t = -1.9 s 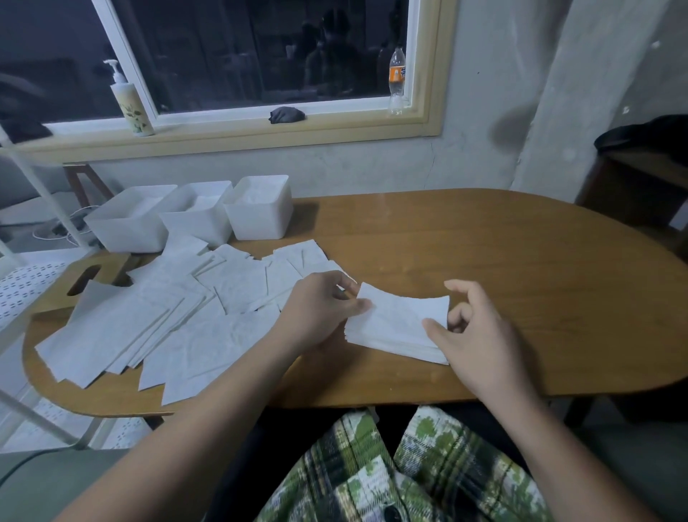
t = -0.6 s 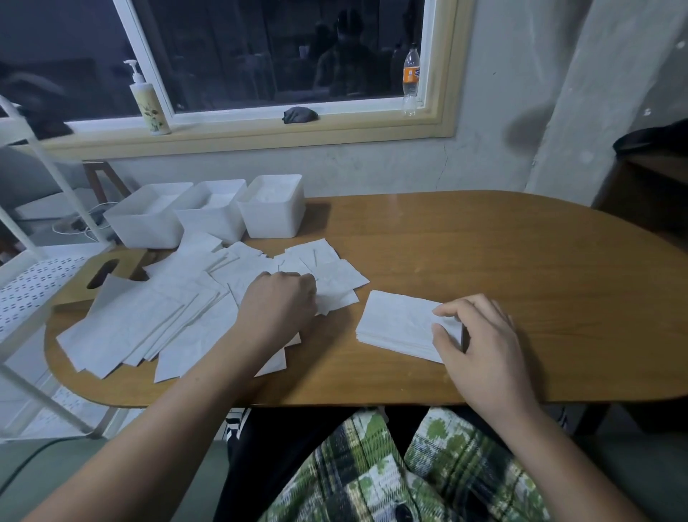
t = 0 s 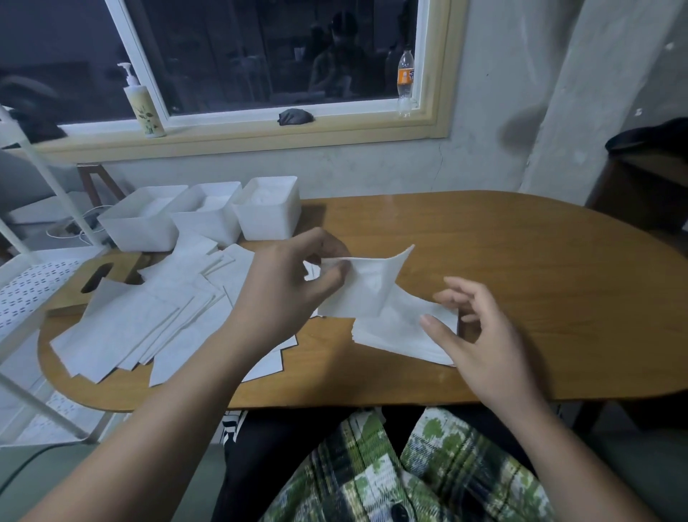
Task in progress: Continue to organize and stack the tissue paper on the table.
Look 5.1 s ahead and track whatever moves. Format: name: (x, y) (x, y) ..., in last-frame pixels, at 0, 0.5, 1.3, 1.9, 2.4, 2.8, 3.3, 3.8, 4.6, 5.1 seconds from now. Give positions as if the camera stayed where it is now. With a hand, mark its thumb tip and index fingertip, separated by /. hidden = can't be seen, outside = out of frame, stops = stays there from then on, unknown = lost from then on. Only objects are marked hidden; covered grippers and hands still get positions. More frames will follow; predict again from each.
white tissue sheet: (360, 285) (384, 274) (409, 305) (408, 318) (406, 320) (406, 320) (406, 320) (406, 320) hidden hidden
white tissue sheet: hidden hidden hidden hidden (310, 296) (310, 295) (305, 285) (378, 279) (413, 298) (406, 314)
left hand: (336, 268)/(341, 269) (359, 253)/(362, 257) (368, 275)/(373, 268) (367, 289)/(362, 279) (301, 295)/(298, 285) (303, 282)/(294, 279) (292, 270)/(293, 270) (363, 250)/(364, 257) (383, 272)/(372, 281) (371, 300)/(360, 303)
right hand: (425, 321)/(442, 285) (421, 326)/(437, 278) (458, 307)/(457, 302) (453, 315)/(461, 299) (445, 323)/(444, 317) (444, 324)/(442, 320) (445, 322)/(442, 318) (419, 307)/(428, 283) (446, 312)/(451, 317) (440, 304)/(449, 290)

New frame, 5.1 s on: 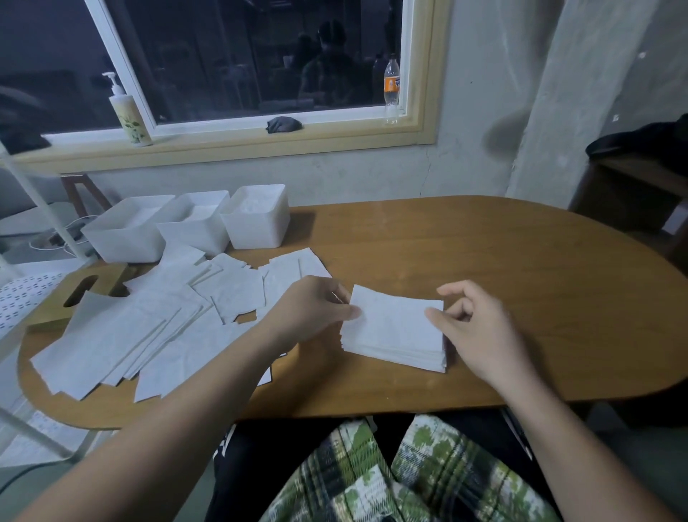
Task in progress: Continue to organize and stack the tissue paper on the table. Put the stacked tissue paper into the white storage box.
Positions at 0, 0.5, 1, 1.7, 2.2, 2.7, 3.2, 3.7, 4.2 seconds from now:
stack of white tissues: (393, 340) (393, 340) (400, 333) (388, 332) (391, 318) (394, 319) (393, 321) (377, 290) (246, 207)
left hand: (359, 308)/(349, 311) (364, 295)/(357, 289) (379, 319)/(369, 306) (369, 320)/(368, 314) (382, 300)/(372, 290) (354, 280)/(361, 281) (355, 257)/(362, 269) (369, 280)/(366, 269) (248, 221)/(242, 216)
right hand: (428, 310)/(437, 296) (425, 320)/(437, 303) (415, 339)/(438, 292) (409, 344)/(425, 290) (405, 315)/(417, 279) (430, 285)/(418, 293) (427, 275)/(418, 285) (410, 290)/(410, 281) (275, 201)/(282, 197)

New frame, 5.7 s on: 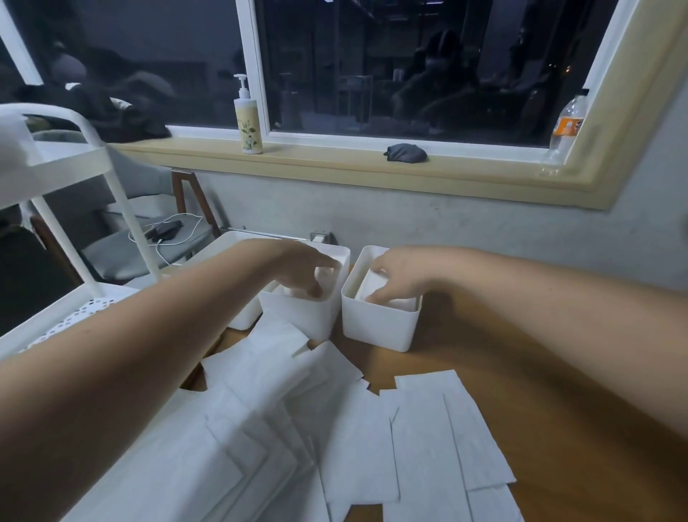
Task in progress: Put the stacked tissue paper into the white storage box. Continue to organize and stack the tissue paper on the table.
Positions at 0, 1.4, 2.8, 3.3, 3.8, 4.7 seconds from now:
left hand: (320, 292)/(338, 264) (401, 473)/(409, 416) outside outside outside outside
right hand: (364, 298)/(381, 279) (451, 466)/(437, 421) outside outside outside outside

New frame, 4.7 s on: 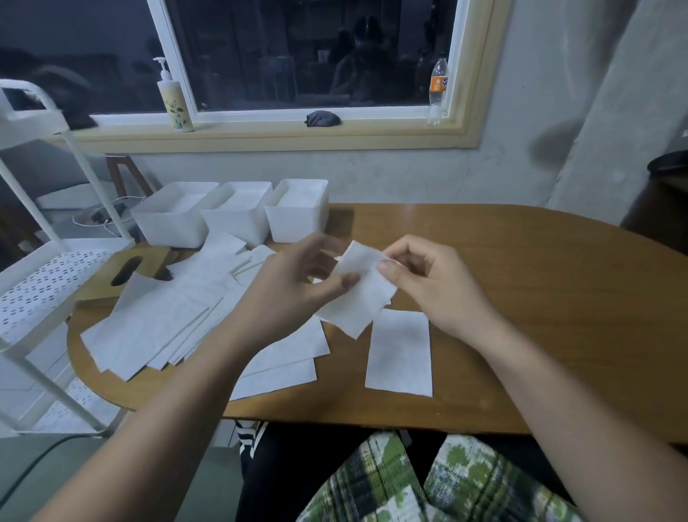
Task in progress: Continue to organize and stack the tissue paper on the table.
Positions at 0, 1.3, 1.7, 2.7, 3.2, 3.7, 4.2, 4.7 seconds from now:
white tissue sheet: (358, 287) (403, 349) (404, 353) (399, 356) (391, 361) (391, 361) (391, 361) hidden
white tissue sheet: (334, 286) (334, 286) (334, 286) (334, 286) (355, 289) (365, 281) (394, 333) (389, 352)
left hand: (354, 273)/(347, 260) (381, 354)/(369, 340) (380, 357)/(379, 352) (362, 349)/(363, 346) (360, 306)/(354, 278) (336, 266)/(336, 271) (351, 336)/(333, 319) (347, 347)/(335, 328)
right hand: (382, 264)/(385, 269) (408, 307)/(412, 315) (407, 314)/(408, 310) (388, 298)/(392, 300) (384, 285)/(393, 283) (386, 294)/(388, 284) (412, 312)/(418, 311) (412, 334)/(420, 324)

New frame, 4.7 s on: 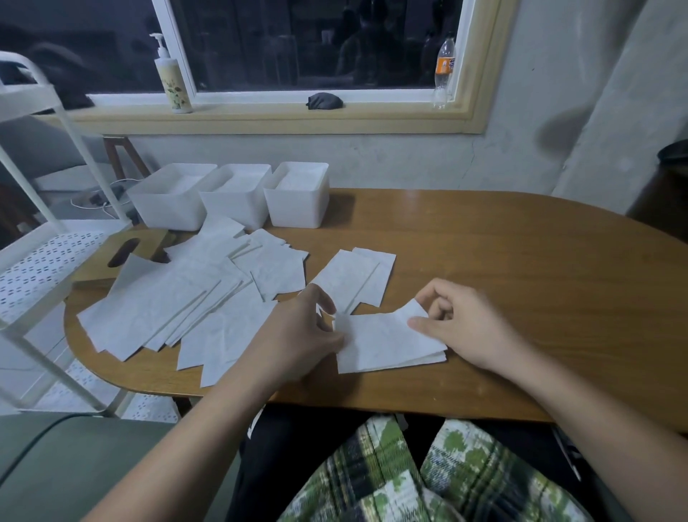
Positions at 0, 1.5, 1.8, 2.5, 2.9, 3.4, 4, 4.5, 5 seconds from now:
white tissue sheet: (343, 279) (349, 278) (360, 245) (388, 322) (389, 337) (388, 339) (386, 338) (403, 336) (409, 336)
left hand: (345, 332)/(333, 312) (318, 286)/(332, 266) (322, 258)/(331, 241) (341, 300)/(350, 305) (352, 310)/(353, 319) (351, 307)/(344, 317) (345, 316)/(339, 318) (412, 379)/(410, 304) (412, 367)/(413, 308)
right hand: (410, 320)/(419, 310) (413, 313)/(408, 303) (397, 277)/(406, 240) (421, 318)/(424, 288) (423, 335)/(423, 294) (422, 335)/(427, 296) (418, 332)/(417, 317) (423, 294)/(399, 279) (428, 295)/(405, 288)

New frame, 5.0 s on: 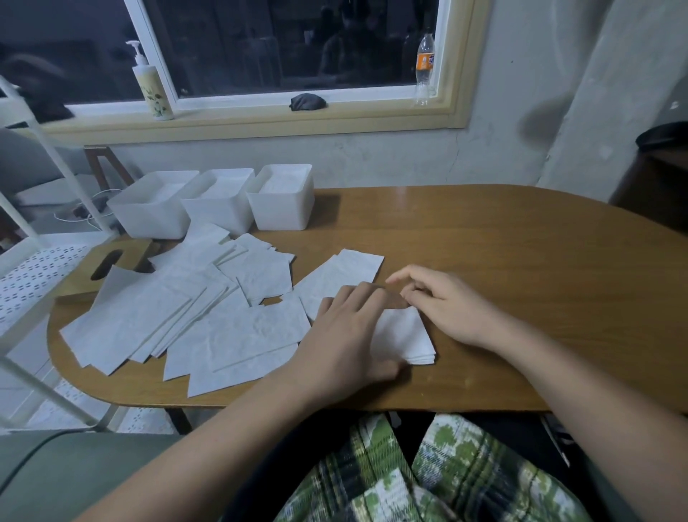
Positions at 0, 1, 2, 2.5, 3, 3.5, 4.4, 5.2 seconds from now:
white tissue sheet: (396, 334) (378, 336) hidden hidden hidden hidden hidden hidden
white tissue sheet: (328, 278) (359, 264) (378, 325) (377, 336) stops
white tissue sheet: (361, 265) (361, 265) (361, 265) (361, 265) (346, 273) (367, 274) (376, 282) (375, 280)
left hand: (399, 364)/(397, 305) (342, 284)/(337, 280) (345, 303)/(339, 300) (334, 311)/(326, 301) (337, 296)/(333, 286) (336, 277)/(338, 266) (346, 280)/(347, 256) (349, 280)/(341, 268)
right hand: (413, 292)/(390, 286) (414, 291)/(404, 281) (408, 314)/(409, 284) (415, 326)/(412, 294) (409, 309)/(404, 290) (400, 286)/(394, 256) (405, 275)/(406, 270) (403, 272)/(406, 278)

